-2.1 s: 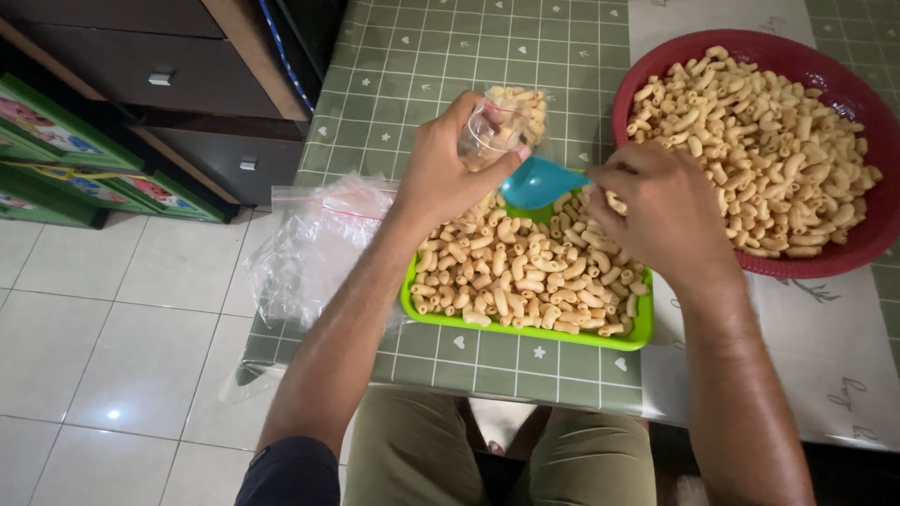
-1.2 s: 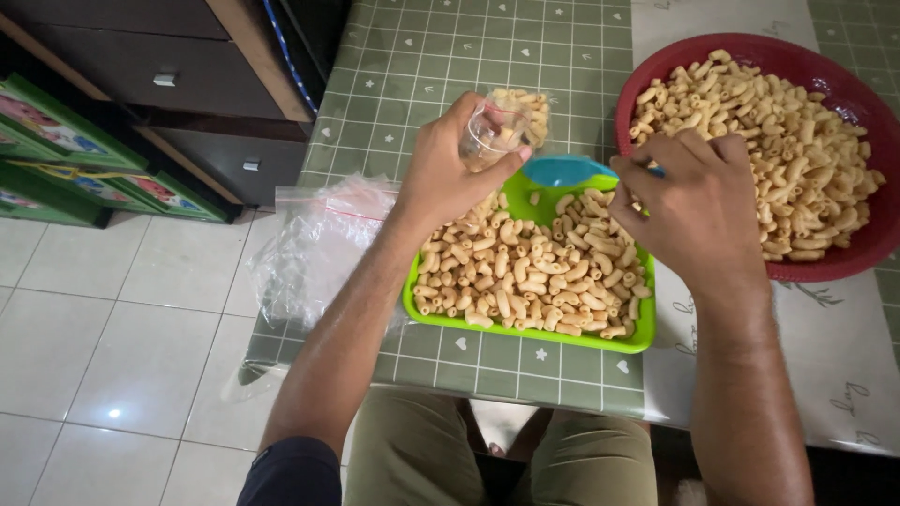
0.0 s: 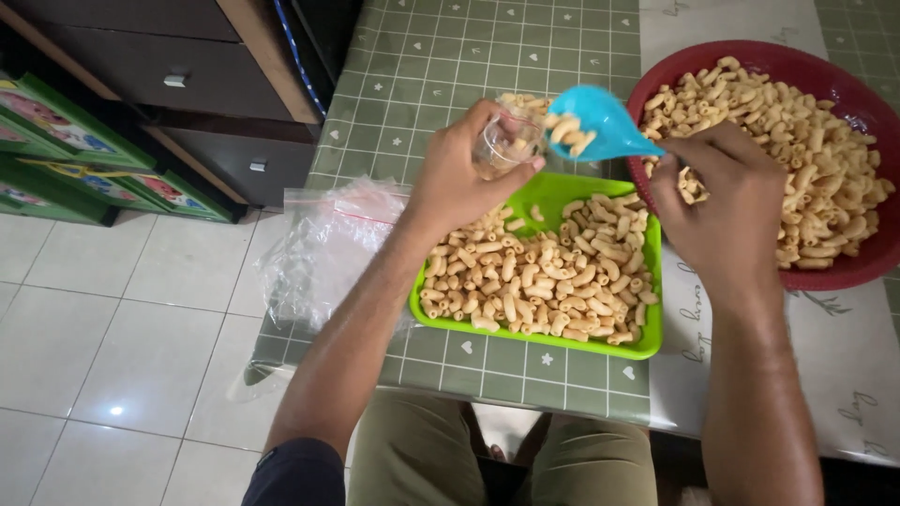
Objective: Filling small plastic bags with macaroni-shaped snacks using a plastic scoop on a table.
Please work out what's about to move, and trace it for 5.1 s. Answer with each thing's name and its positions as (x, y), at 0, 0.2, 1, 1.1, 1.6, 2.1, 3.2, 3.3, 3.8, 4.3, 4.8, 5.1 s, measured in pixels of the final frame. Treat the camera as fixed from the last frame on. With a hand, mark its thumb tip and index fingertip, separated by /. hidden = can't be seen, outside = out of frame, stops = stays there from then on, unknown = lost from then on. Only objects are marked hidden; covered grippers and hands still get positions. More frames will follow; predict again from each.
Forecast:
blue plastic scoop: (605, 128) (588, 114) (564, 199) (564, 184) (541, 215) (560, 194) (585, 138) (579, 156) (539, 214) (549, 206) (591, 110) (579, 111)
left hand: (538, 167)/(514, 139) (547, 179)/(528, 150) (527, 156)/(511, 122) (529, 152)/(513, 120) (533, 159)/(513, 134) (531, 162)/(514, 134) (533, 166)/(514, 139) (529, 160)/(509, 134) (523, 150)/(497, 128) (525, 158)/(504, 133) (542, 183)/(532, 145) (542, 178)/(526, 146)
right hand: (673, 153)/(659, 142) (651, 158)/(644, 136) (616, 204)/(616, 184) (614, 197)/(613, 177) (581, 224)/(581, 218) (608, 198)/(605, 191) (633, 165)/(635, 149) (621, 175)/(627, 162) (574, 219)/(576, 212) (596, 210)/(591, 201) (646, 153)/(643, 133) (629, 162)/(641, 134)

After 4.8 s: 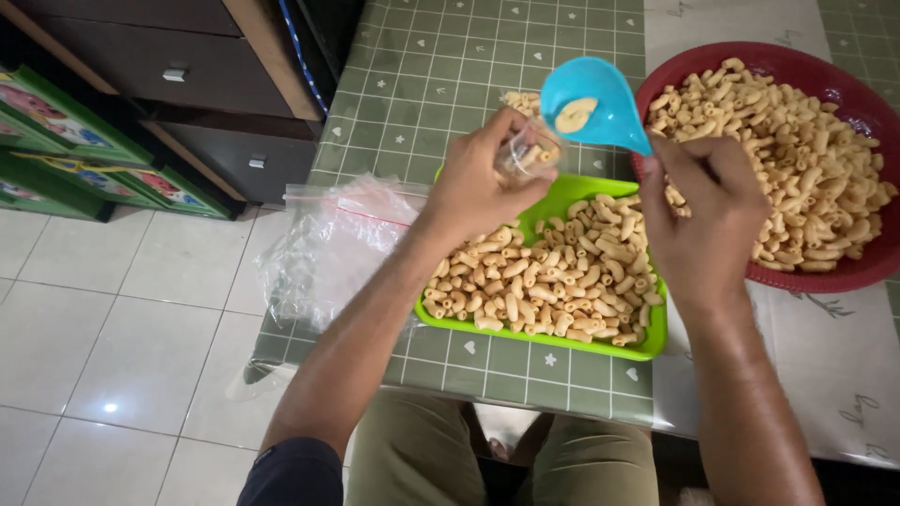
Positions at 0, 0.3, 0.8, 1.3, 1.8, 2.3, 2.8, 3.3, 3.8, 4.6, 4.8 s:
blue plastic scoop: (600, 110) (589, 110) (537, 203) (551, 211) (607, 119) (612, 113) (534, 224) (591, 149) (580, 120) (534, 213) (530, 227)
small clear zip bag of snacks: (526, 157) (521, 157) (489, 147) (496, 148) (513, 154) (513, 153) (487, 145) (504, 152) (529, 166) (484, 148) (485, 149)
left hand: (550, 183)/(540, 144) (549, 178)/(534, 144) (518, 134)/(502, 114) (531, 142)/(506, 126) (544, 171)/(525, 135) (537, 167)/(527, 130) (508, 139)/(491, 108) (535, 157)/(518, 126) (562, 190)/(547, 140) (505, 118)/(483, 105) (509, 121)/(486, 107)
right hand: (656, 154)/(653, 133) (639, 162)/(652, 134) (575, 214)/(580, 203) (598, 210)/(594, 205) (663, 150)/(658, 143) (662, 153)/(664, 131) (569, 223)/(567, 220) (646, 168)/(642, 157) (637, 167)/(642, 141) (569, 223)/(569, 218) (564, 228)/(562, 223)

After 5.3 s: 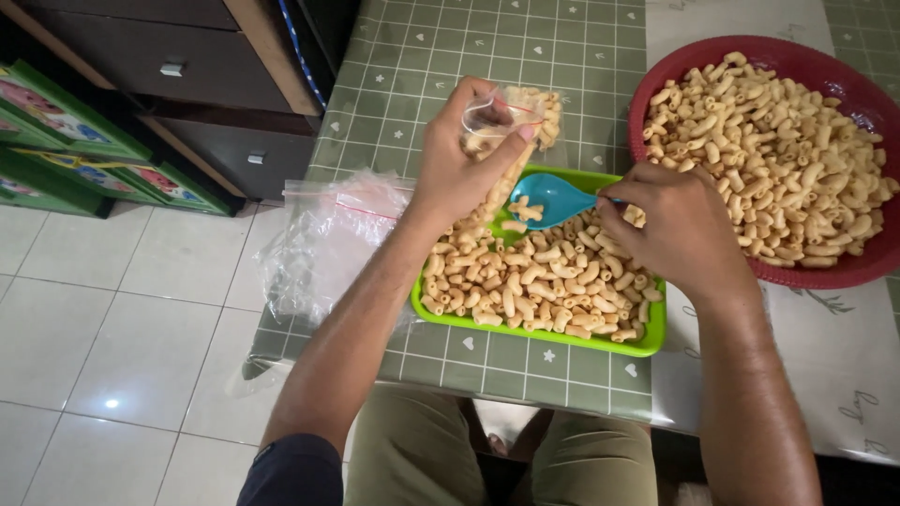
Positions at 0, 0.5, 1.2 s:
blue plastic scoop: (555, 201) (594, 143) (594, 105)
small clear zip bag of snacks: (494, 148) (502, 148) (521, 153)
left hand: (528, 134)/(505, 112) (532, 150)/(515, 114) (552, 170)/(531, 134)
right hand: (599, 204)/(604, 197) (647, 165)/(643, 153) (649, 150)/(658, 129)

